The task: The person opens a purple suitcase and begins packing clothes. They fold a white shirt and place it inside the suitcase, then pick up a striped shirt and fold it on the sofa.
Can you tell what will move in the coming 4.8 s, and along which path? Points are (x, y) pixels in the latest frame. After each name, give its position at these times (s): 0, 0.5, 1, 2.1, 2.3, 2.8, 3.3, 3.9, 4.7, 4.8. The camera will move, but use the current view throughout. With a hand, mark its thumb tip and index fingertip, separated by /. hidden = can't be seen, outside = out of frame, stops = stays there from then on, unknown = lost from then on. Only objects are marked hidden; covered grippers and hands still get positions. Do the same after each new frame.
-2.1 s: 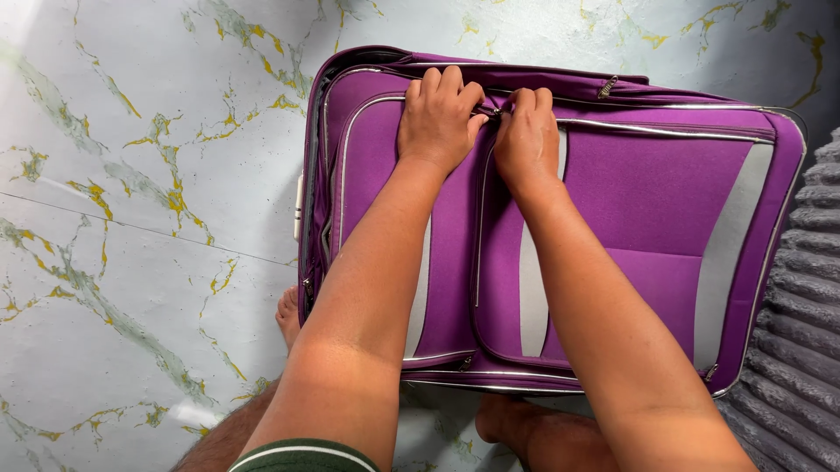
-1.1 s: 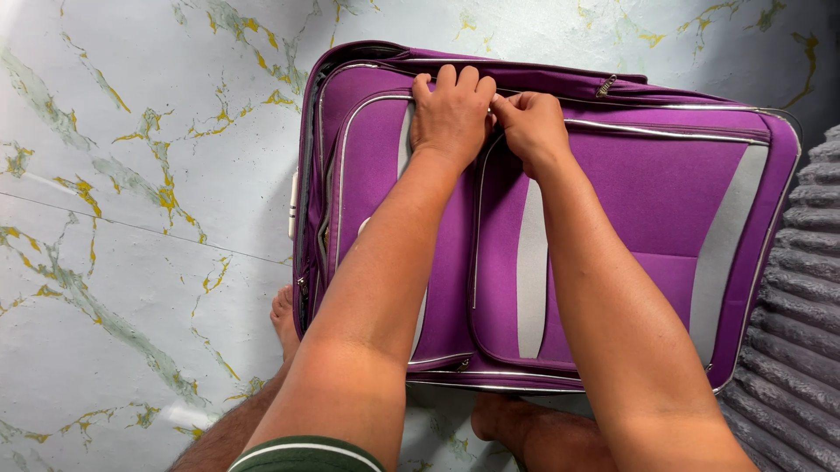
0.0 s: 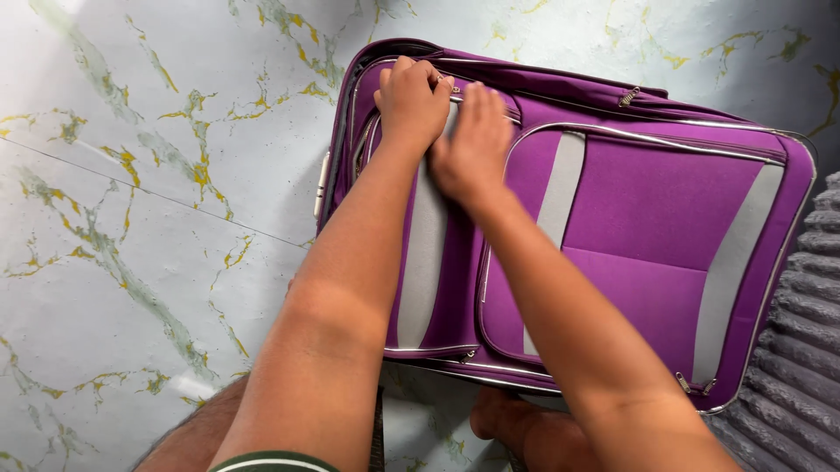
purple suitcase with grey stripes: (551, 233) (550, 226) (557, 230) (545, 234) (539, 237) (539, 257) (534, 267) (542, 280) (537, 276) (537, 275)
left hand: (450, 80)/(438, 89) (417, 67)/(412, 73) (356, 116)/(357, 124) (371, 139)/(372, 159) (370, 163)/(373, 183) (362, 220)/(370, 243) (365, 254)/(369, 276) (367, 306)/(369, 316) (370, 319)/(380, 329) (370, 317)/(377, 327)
right hand: (436, 126)/(472, 87) (409, 130)/(459, 84) (417, 128)/(464, 85) (380, 165)/(386, 115) (380, 164)/(385, 116) (382, 173)/(387, 124) (379, 245)/(386, 195) (382, 322)/(383, 271) (399, 370)/(375, 307) (402, 366)/(375, 306)

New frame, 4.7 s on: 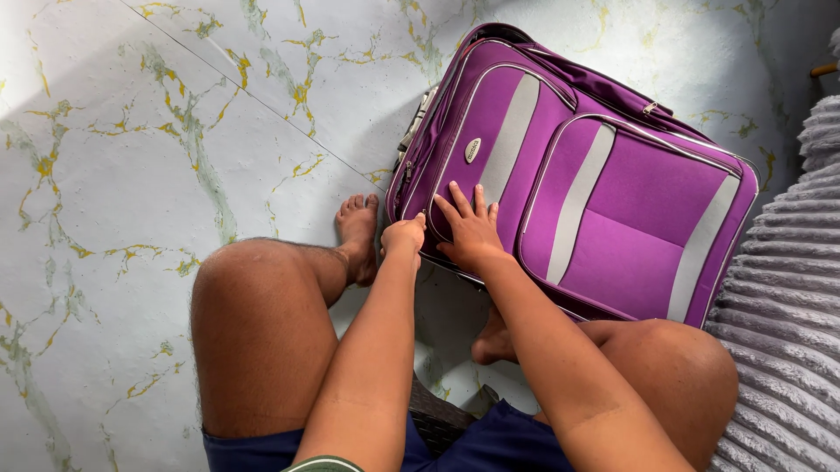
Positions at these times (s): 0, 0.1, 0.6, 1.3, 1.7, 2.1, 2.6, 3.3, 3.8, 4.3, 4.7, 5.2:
purple suitcase with grey stripes: (564, 190) (564, 191) (559, 183) (567, 184) (567, 184) (566, 185) (562, 176) stops
left hand: (423, 214)/(426, 227) (422, 214)/(422, 227) (433, 225)/(416, 201) (432, 218)/(412, 195) (426, 208)/(426, 206) (423, 209)/(423, 212) (429, 162)/(428, 164) (450, 211)/(449, 191) (466, 180)/(462, 167) (443, 187)/(447, 170) (436, 190)/(428, 185) (431, 169)/(435, 158)
right hand: (441, 252)/(437, 196) (444, 249)/(437, 196) (442, 228)/(431, 201) (443, 245)/(460, 183) (441, 236)/(454, 175) (441, 237)/(453, 177) (453, 237)/(445, 185) (458, 206)/(457, 176) (470, 199)/(467, 179) (444, 215)/(452, 172) (433, 218)/(445, 177) (455, 167)/(447, 139)

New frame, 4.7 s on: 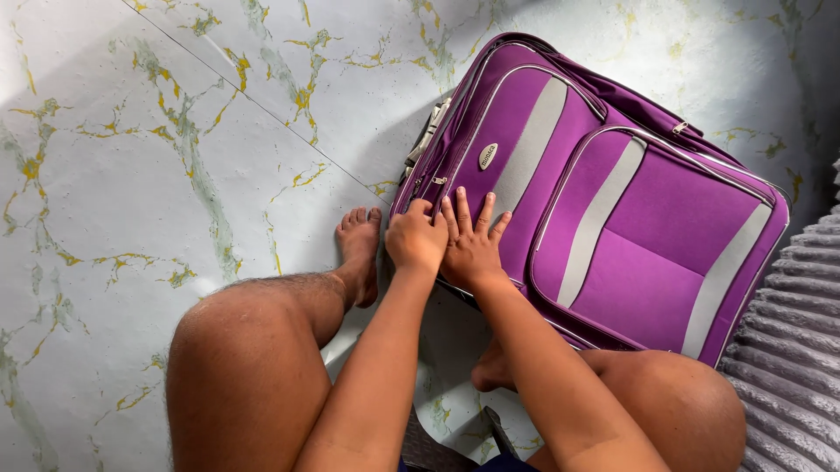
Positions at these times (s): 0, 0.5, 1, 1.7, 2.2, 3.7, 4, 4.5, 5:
purple suitcase with grey stripes: (581, 205) (577, 205) (579, 204) (588, 216) (598, 233) (594, 233) (598, 229) (595, 220) (606, 226)
left hand: (438, 214)/(430, 207) (433, 190)/(438, 177) (428, 190)/(432, 188) (430, 261)/(432, 259) (460, 280)/(458, 276) (456, 234)/(419, 225) (462, 229)/(438, 199) (481, 225)/(485, 183) (496, 235)/(495, 190)
right hand: (433, 243)/(448, 199) (459, 190)/(452, 158) (456, 194)/(446, 168) (458, 242)/(459, 206) (486, 304)/(498, 257) (487, 296)/(521, 259) (477, 242)/(499, 207) (497, 209)/(512, 167) (496, 246)/(518, 201)

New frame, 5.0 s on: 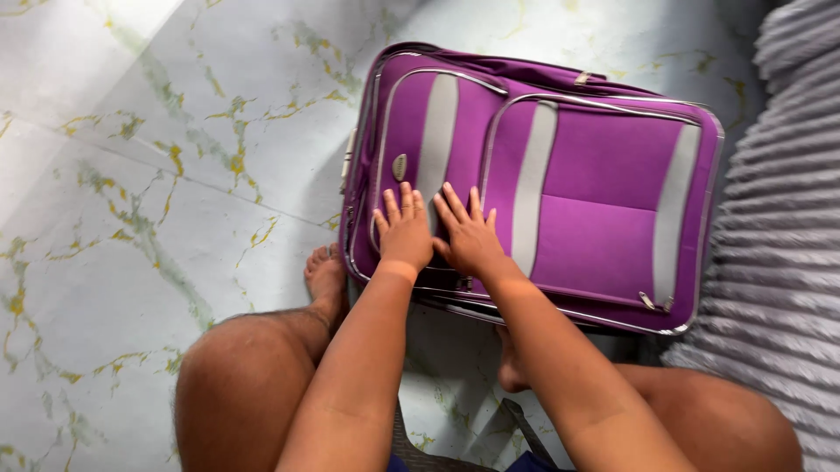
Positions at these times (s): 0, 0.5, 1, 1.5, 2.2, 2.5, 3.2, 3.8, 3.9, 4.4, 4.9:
purple suitcase with grey stripes: (528, 191) (532, 208) (525, 203) (523, 193) (511, 183) (512, 182) (514, 184) (513, 196) (510, 197) (512, 200) (501, 190)
left hand: (431, 233)/(417, 191) (502, 324)/(499, 276) (558, 338)/(552, 305) (614, 312)/(617, 288) (625, 301)/(623, 288) (619, 307)/(617, 287) (605, 302)/(595, 293) (511, 291)/(501, 287) (495, 290)/(486, 288) (482, 297)/(477, 286) (456, 288)/(457, 276)
right hand: (433, 243)/(440, 194) (526, 340)/(539, 302) (619, 317)/(643, 313) (613, 312)/(639, 304) (614, 309)/(627, 301) (620, 313)/(626, 299) (613, 307)/(626, 296) (580, 301)/(598, 293) (574, 302)/(592, 294) (498, 301)/(502, 279) (498, 291)/(494, 278)

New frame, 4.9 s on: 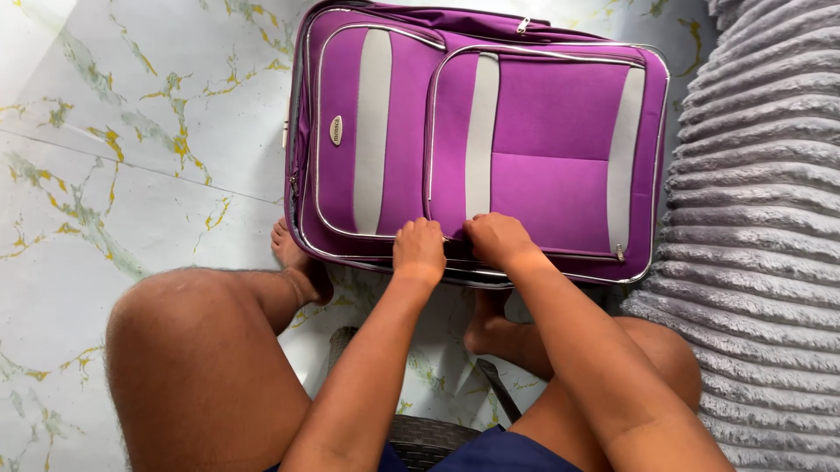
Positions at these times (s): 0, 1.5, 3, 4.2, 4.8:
purple suitcase with grey stripes: (472, 147) (463, 135) (471, 127) (466, 129) (487, 136)
left hand: (436, 248)/(436, 236) (419, 169)/(412, 160) (433, 112)/(426, 94) (475, 77)/(473, 77) (558, 67)/(584, 88)
right hand: (477, 248)/(472, 235) (420, 157)/(422, 154) (471, 33)/(478, 40) (617, 48)/(617, 58) (586, 104)/(590, 105)

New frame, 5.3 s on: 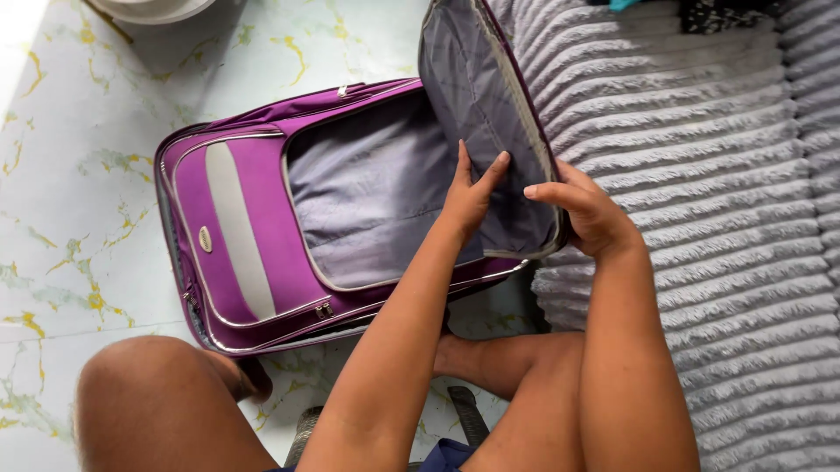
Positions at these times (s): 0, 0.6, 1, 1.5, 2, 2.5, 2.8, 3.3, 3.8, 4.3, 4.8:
purple suitcase with grey stripes: (354, 210) (360, 217) (347, 212) (345, 211) (340, 201) (334, 194) (334, 192) (335, 191) (343, 184) (334, 179) (288, 171)
left hand: (503, 156)/(463, 141) (566, 202)/(535, 160) (523, 207)/(509, 181) (376, 262)/(355, 239) (344, 311)/(334, 258) (330, 301)/(325, 289) (330, 301)/(327, 292) (273, 273)/(240, 267) (211, 301)/(217, 315) (212, 311)/(223, 316) (246, 356)/(253, 361)
right hand: (536, 180)/(512, 172) (620, 170)/(685, 166) (506, 205)/(532, 231) (431, 269)/(454, 243) (439, 272)/(482, 278) (406, 250)/(441, 255) (403, 243)/(422, 245) (420, 249)/(446, 275) (411, 248)/(405, 264) (397, 237)/(402, 252) (362, 199)/(368, 212)

